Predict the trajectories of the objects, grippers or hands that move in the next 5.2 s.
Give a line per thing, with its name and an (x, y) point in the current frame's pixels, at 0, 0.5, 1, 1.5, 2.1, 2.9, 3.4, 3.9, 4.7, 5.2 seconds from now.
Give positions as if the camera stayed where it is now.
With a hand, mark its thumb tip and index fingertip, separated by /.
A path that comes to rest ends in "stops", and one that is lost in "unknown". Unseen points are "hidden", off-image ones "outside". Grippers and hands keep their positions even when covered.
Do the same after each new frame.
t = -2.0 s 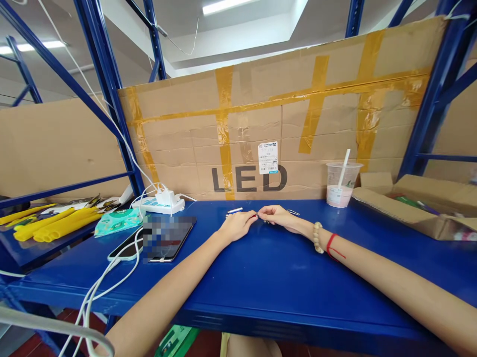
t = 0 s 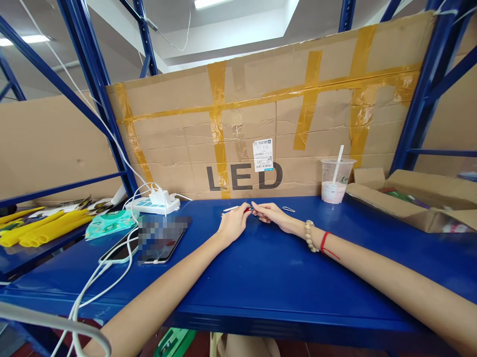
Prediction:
left hand: (249, 211)/(252, 211) (244, 208)/(248, 210) (248, 212)/(250, 215) (251, 217)/(253, 218) (252, 219)/(255, 221) (251, 218)/(253, 222) (249, 213)/(251, 217) (246, 213)/(248, 216) (251, 218)/(252, 218) (251, 218)/(253, 220)
right hand: (253, 203)/(255, 216) (250, 211)/(247, 208) (250, 213)/(248, 211) (251, 214)/(252, 215) (252, 216)/(254, 219) (249, 213)/(260, 225) (250, 207)/(256, 221) (250, 211)/(249, 210) (253, 215)/(254, 217) (252, 216)/(257, 222)

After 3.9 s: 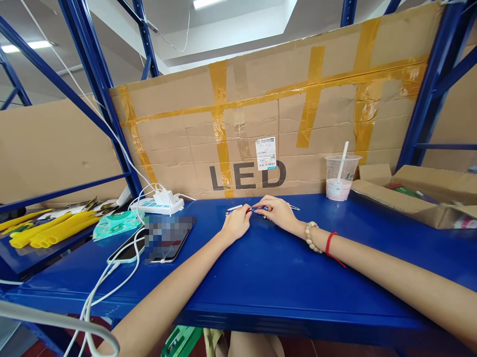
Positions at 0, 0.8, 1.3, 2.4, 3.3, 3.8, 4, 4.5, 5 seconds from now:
left hand: (251, 212)/(252, 215) (256, 217)/(256, 216) (256, 217)/(258, 219) (251, 211)/(255, 213) (257, 217)/(259, 221) (253, 213)/(257, 214) (256, 215)/(258, 218) (258, 220)/(261, 220) (257, 217)/(260, 222)
right hand: (255, 210)/(253, 209) (258, 214)/(259, 216) (257, 215)/(262, 221) (260, 206)/(257, 202) (257, 215)/(259, 220) (255, 213)/(255, 208) (260, 213)/(258, 212) (263, 213)/(261, 217) (263, 213)/(262, 217)

